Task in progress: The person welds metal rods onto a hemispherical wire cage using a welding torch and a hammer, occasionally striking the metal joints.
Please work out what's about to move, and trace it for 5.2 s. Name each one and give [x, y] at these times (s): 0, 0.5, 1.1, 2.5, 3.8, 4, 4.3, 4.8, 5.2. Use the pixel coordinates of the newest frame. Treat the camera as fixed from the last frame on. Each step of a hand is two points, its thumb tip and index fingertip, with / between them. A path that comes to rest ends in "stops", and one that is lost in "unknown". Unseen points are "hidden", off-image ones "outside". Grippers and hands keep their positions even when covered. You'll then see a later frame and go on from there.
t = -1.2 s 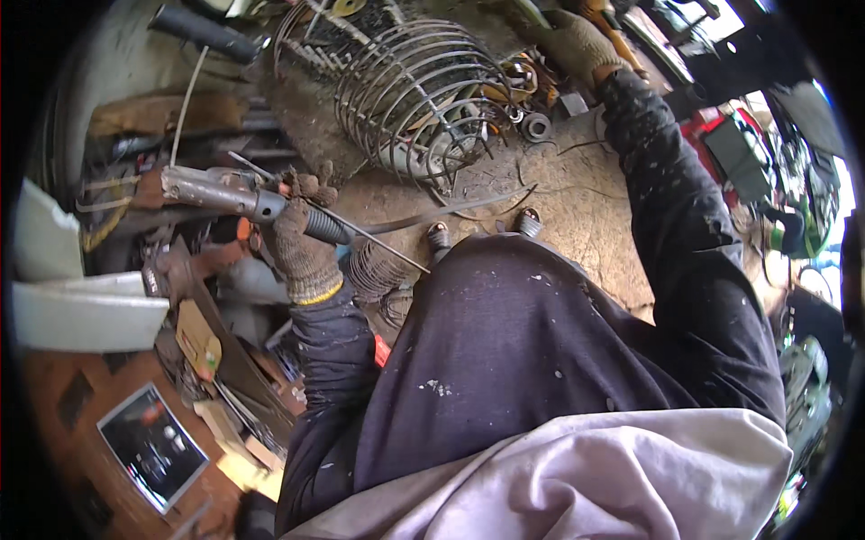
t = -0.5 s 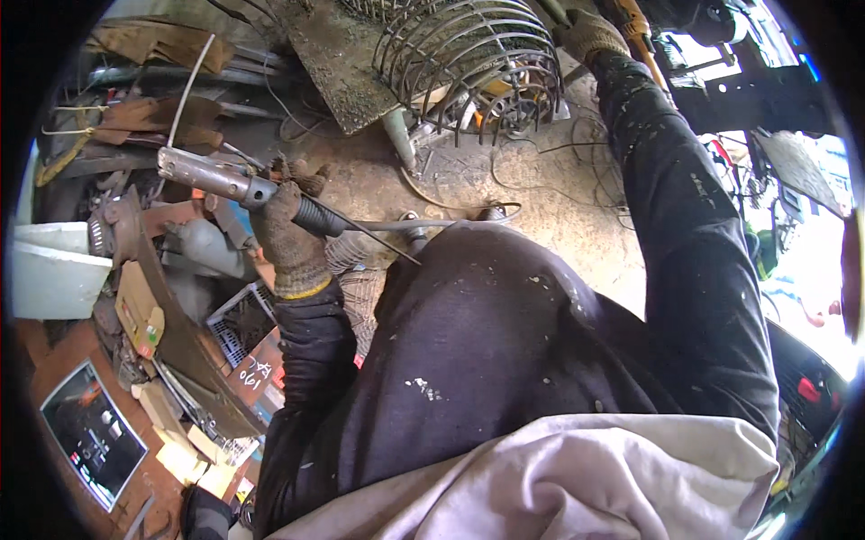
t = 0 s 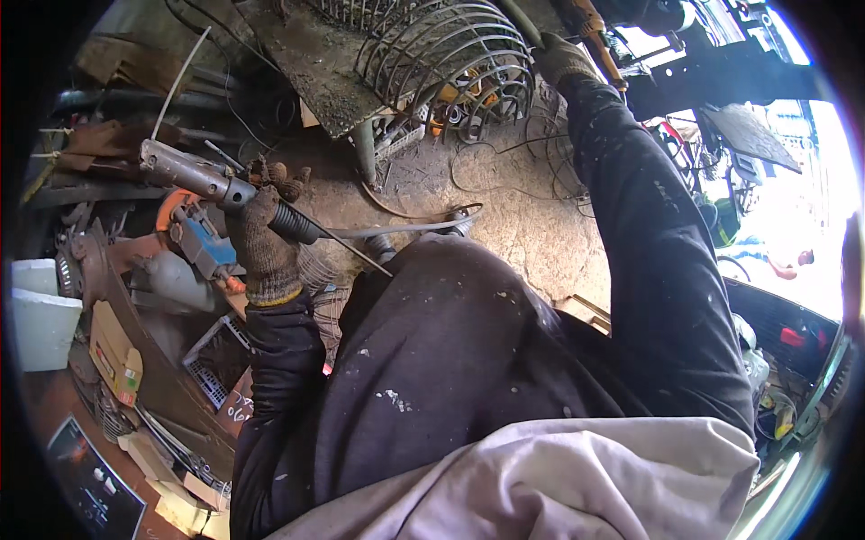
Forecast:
welding torch (electrode holder): [223, 189] [231, 145] [290, 20] outside [380, 3] [379, 5] [374, 2] stops
steel hammer: [522, 23] [543, 30] [528, 172] [477, 168] [484, 164] [513, 178] [498, 171] [486, 173] [451, 162]
thin metal rod: [308, 220] [309, 194] [345, 101] [392, 76] [403, 77] [404, 78] [400, 75] stops
left hand: [264, 194]/[250, 165] [280, 166]/[271, 130] [337, 78]/[302, 5] [401, 45]/outside [404, 64]/[409, 22] [406, 62]/[413, 24] [397, 62]/[402, 25] [390, 61]/[393, 27] [395, 61]/[404, 25]
right hand: [532, 46]/[539, 36] [537, 41]/[535, 46] [520, 201]/[512, 182] [468, 196]/[452, 182] [477, 188]/[463, 176] [499, 193]/[477, 182] [479, 186]/[461, 180] [468, 188]/[453, 184] [436, 190]/[468, 170]

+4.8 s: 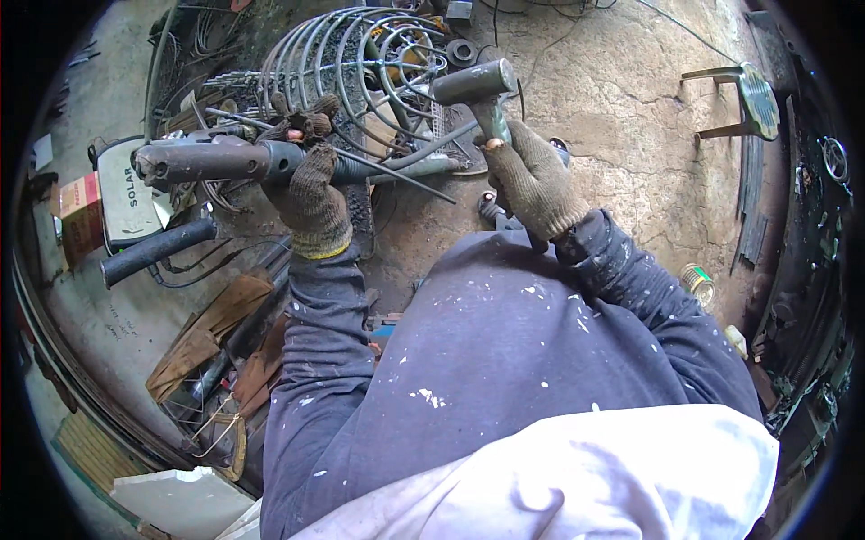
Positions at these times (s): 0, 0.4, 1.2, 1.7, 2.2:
steel hammer: [487, 111] [450, 146] [497, 130] [484, 121] [454, 128]
right hand: [490, 143]/[481, 147] [470, 177]/[469, 134] [487, 173]/[485, 136] [484, 159]/[482, 138] [468, 156]/[464, 150]

